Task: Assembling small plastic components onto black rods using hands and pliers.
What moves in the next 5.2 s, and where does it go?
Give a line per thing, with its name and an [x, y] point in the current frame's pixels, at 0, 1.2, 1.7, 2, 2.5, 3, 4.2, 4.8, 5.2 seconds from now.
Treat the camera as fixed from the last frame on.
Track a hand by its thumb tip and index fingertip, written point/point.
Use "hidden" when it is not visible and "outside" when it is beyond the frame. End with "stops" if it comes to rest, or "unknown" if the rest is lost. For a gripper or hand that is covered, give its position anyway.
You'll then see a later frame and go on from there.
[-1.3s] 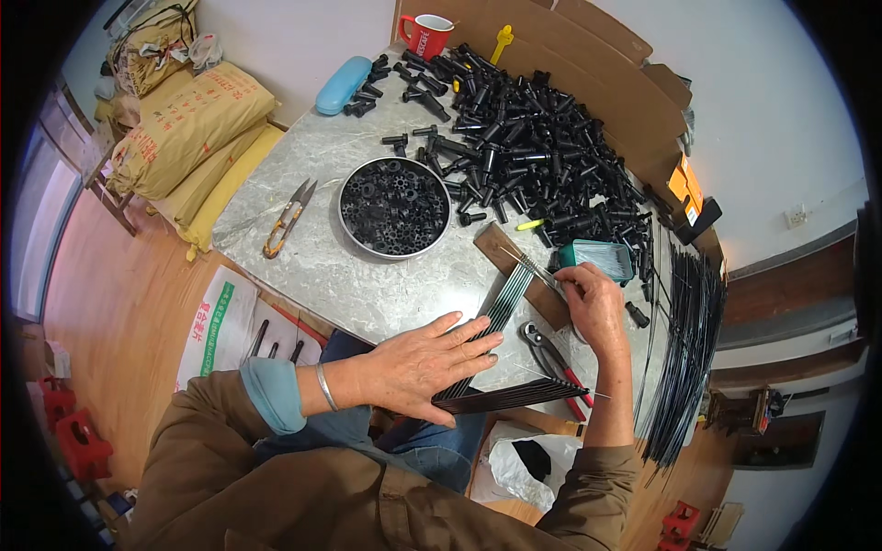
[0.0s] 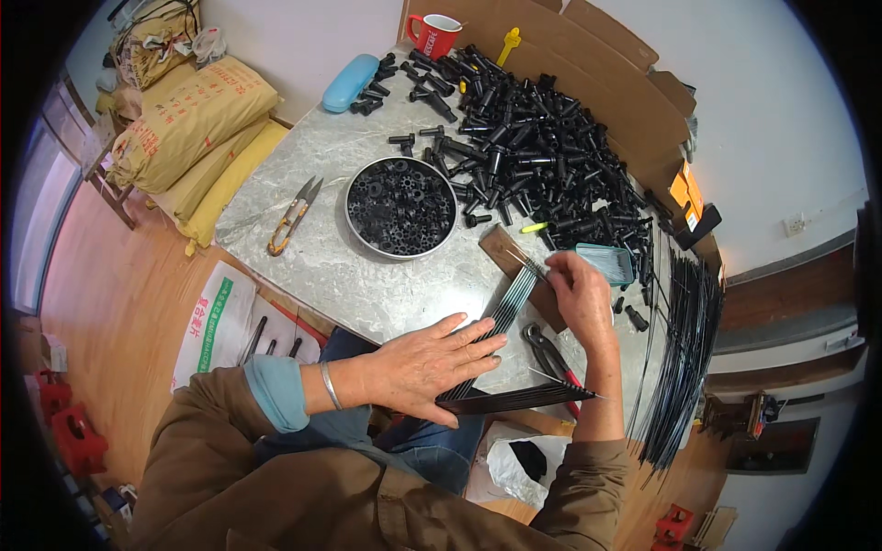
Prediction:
bundle of black rods: [499, 322] [420, 452] [442, 402] [498, 352] [430, 392] [426, 476] [432, 464] [437, 449] [445, 442]
right hand: [557, 274]/[554, 262] [409, 467]/[399, 460] [384, 519]/[377, 495] [398, 417]/[400, 395] [371, 468]/[375, 451] outside/[552, 535] [503, 422]/[506, 424] [451, 427]/[438, 408] [458, 417]/[443, 404]

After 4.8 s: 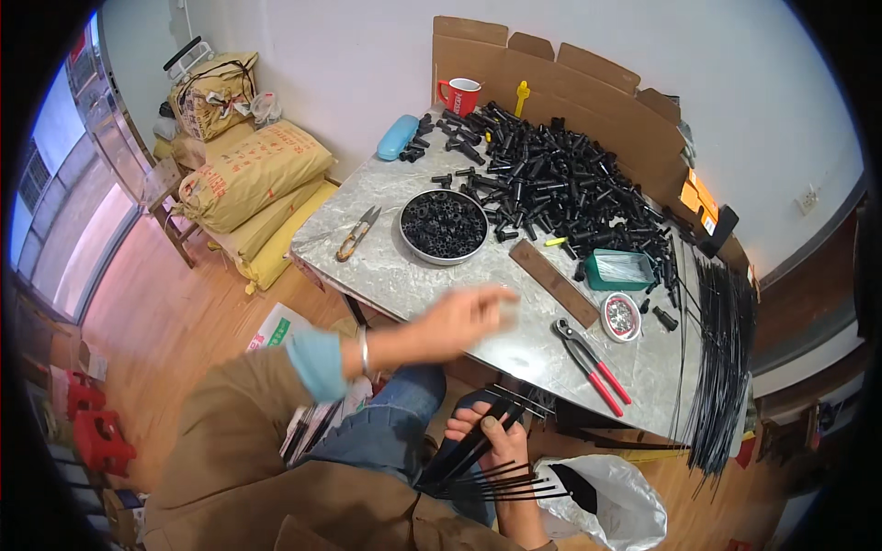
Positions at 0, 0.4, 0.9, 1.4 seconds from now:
left hand: [503, 319]/[514, 300] [485, 177]/[492, 174] [527, 227]/[539, 220] [509, 361]/[512, 359]

